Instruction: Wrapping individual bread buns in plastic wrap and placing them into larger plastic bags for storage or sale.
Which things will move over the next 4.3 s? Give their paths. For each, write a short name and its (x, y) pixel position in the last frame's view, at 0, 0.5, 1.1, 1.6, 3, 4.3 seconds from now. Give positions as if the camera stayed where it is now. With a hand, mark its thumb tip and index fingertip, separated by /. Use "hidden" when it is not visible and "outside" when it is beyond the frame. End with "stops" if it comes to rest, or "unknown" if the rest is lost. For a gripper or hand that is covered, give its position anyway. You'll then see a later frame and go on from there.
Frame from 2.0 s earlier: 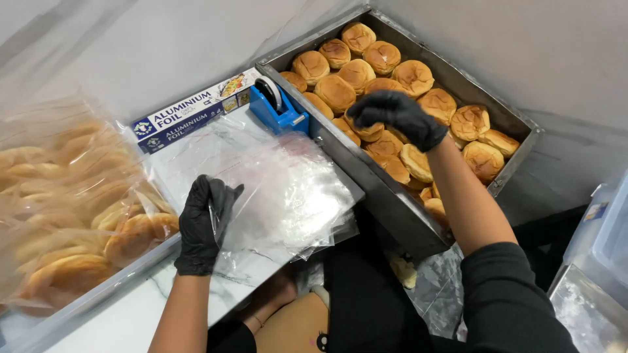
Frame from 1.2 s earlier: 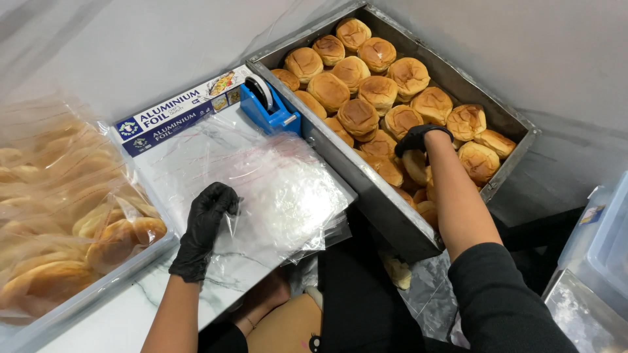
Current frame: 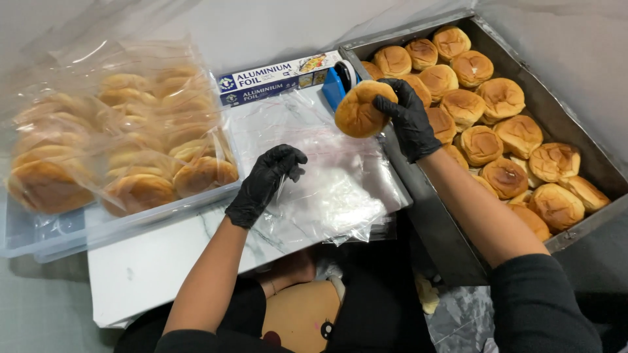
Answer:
round golden bread bun: (365, 109) (322, 133) (318, 127) (314, 135) (315, 172) (304, 143)
clear plastic bag: (312, 186) (317, 190) (320, 184) (316, 179) (318, 176) (310, 147)
left hand: (293, 155)/(298, 151) (302, 162)/(307, 162) (299, 157)/(306, 160) (292, 150)/(299, 158) (290, 151)/(289, 152) (298, 146)/(299, 134)
right hand: (376, 99)/(383, 79) (326, 125)/(323, 109) (333, 129)/(321, 112) (325, 155)/(316, 123) (317, 172)/(315, 163) (331, 130)/(333, 114)

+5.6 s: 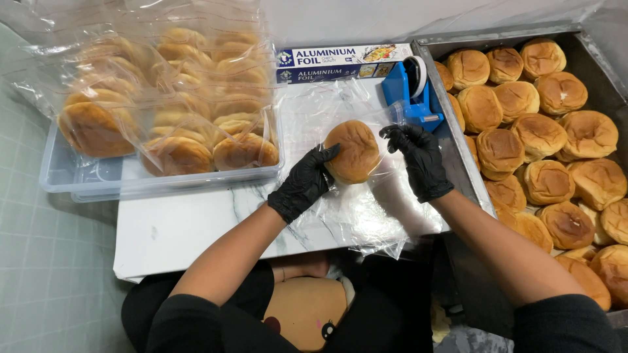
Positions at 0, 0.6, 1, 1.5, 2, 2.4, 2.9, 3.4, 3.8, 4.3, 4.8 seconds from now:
round golden bread bun: (351, 152) (351, 149) (351, 152) (347, 155) (344, 157) (346, 164) (343, 155) (333, 140) (337, 130) (342, 134) (348, 133)
clear plastic bag: (361, 152) (363, 150) (363, 150) (363, 151) (362, 151) (363, 157) (362, 147) (352, 135) (356, 118) (360, 120) (359, 114)
left hand: (340, 141)/(345, 136) (340, 134)/(344, 131) (347, 138)/(351, 130) (348, 152)/(347, 135) (343, 146)/(341, 134) (351, 155)/(349, 146) (343, 147)/(344, 140) (331, 128)/(337, 126) (327, 126)/(326, 116) (332, 128)/(331, 115) (335, 128)/(335, 115)
right hand: (388, 128)/(382, 131) (383, 142)/(391, 131) (383, 140)/(386, 129) (375, 140)/(378, 131) (422, 119)/(392, 126) (407, 136)/(397, 125) (402, 137)/(385, 117) (375, 141)/(372, 133) (405, 116)/(409, 105) (367, 144)/(369, 140) (381, 133)/(381, 134)

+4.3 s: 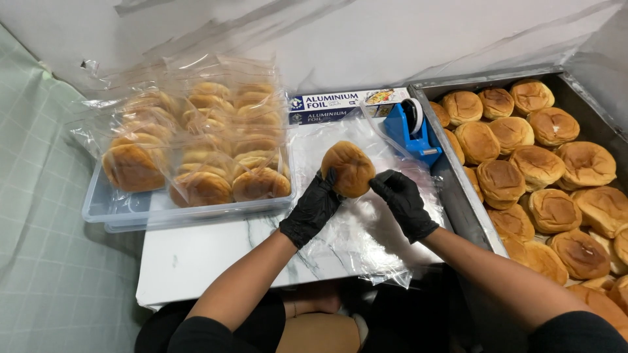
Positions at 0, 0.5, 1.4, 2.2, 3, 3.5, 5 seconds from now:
round golden bread bun: (347, 170) (352, 169) (369, 167) (359, 174) (357, 174) (359, 176) (368, 175)
clear plastic bag: (363, 157) (362, 151) (378, 153) (356, 158) (354, 157) (361, 158) (368, 160)
left hand: (337, 164)/(336, 153) (340, 164)/(341, 153) (323, 160)/(337, 150) (357, 184)/(353, 168) (348, 183)/(346, 166) (351, 183)/(349, 167) (325, 159)/(337, 152)
right hand: (370, 178)/(372, 175) (382, 168)/(383, 169) (371, 172)/(374, 159) (401, 158)/(394, 153) (384, 168)/(385, 169) (388, 167)/(390, 171) (370, 179)/(378, 170)

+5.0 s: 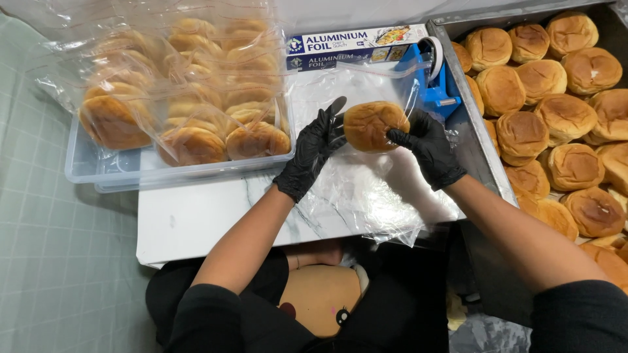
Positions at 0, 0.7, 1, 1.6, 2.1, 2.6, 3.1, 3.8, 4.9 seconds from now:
round golden bread bun: (376, 126) (369, 132) (371, 134) (367, 129) (367, 128) (402, 103) (364, 112) (360, 116) (362, 120)
clear plastic bag: (376, 110) (371, 113) (374, 113) (372, 109) (369, 109) (406, 83) (354, 94) (354, 102) (377, 116)
left hand: (327, 108)/(340, 101) (357, 139)/(355, 121) (361, 140)/(359, 124) (356, 135)/(355, 119) (356, 134)/(356, 117) (354, 133)/(343, 103) (380, 154)/(368, 108) (368, 139)/(352, 105) (366, 136)/(355, 107)
right hand: (378, 131)/(387, 122) (393, 116)/(393, 112) (404, 114)/(405, 115) (422, 102)/(418, 105) (368, 141)/(375, 109) (403, 115)/(420, 104) (359, 160)/(369, 117) (364, 147)/(384, 100) (367, 149)/(385, 110)

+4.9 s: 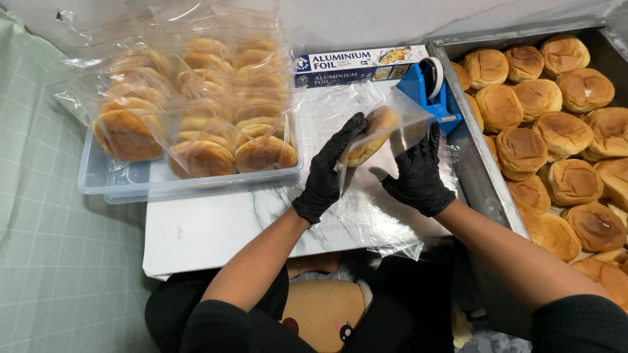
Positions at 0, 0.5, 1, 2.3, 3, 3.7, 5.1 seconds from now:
round golden bread bun: (369, 136) (366, 132) (362, 132) (383, 137) (353, 180) (117, 152) (121, 157)
clear plastic bag: (383, 132) (360, 113) (356, 114) (379, 119) (352, 169) (106, 129) (105, 133)
left hand: (373, 151)/(363, 123) (367, 146)/(361, 126) (358, 143)/(355, 127) (377, 146)/(370, 128) (331, 189)/(327, 160) (100, 160)/(95, 136) (115, 112)/(103, 77)
right hand: (373, 164)/(391, 126) (398, 146)/(421, 98) (380, 165)/(388, 132) (401, 125)/(397, 113) (432, 111)/(405, 118) (402, 151)/(402, 126) (410, 132)/(395, 129)

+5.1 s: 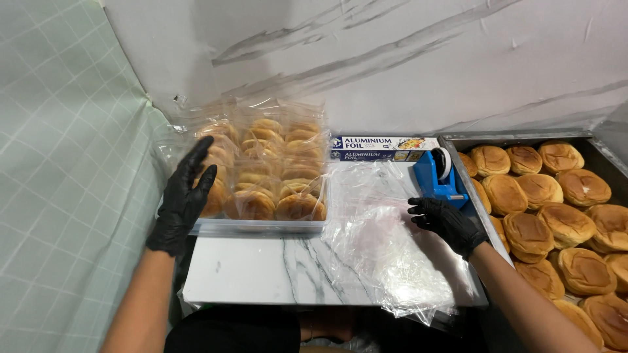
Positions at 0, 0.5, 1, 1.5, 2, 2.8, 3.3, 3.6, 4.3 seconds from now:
clear plastic bag: hidden hidden hidden (401, 256) (401, 256) (416, 246) (416, 236) (407, 222) (406, 228)
left hand: (211, 164)/(210, 141) (216, 200)/(215, 209) (219, 201)/(211, 199) (218, 198)/(211, 198) (375, 252)/(380, 227) (385, 210)/(394, 190) (402, 228)/(412, 202) (387, 198)/(360, 167) (384, 205)/(380, 187)
right hand: (421, 204)/(409, 201) (417, 207)/(406, 205) (410, 212)/(402, 209) (409, 215)/(401, 211) (409, 214)/(402, 213) (413, 205)/(404, 209) (410, 209)/(410, 208) (414, 206)/(414, 203) (413, 206)/(418, 194)

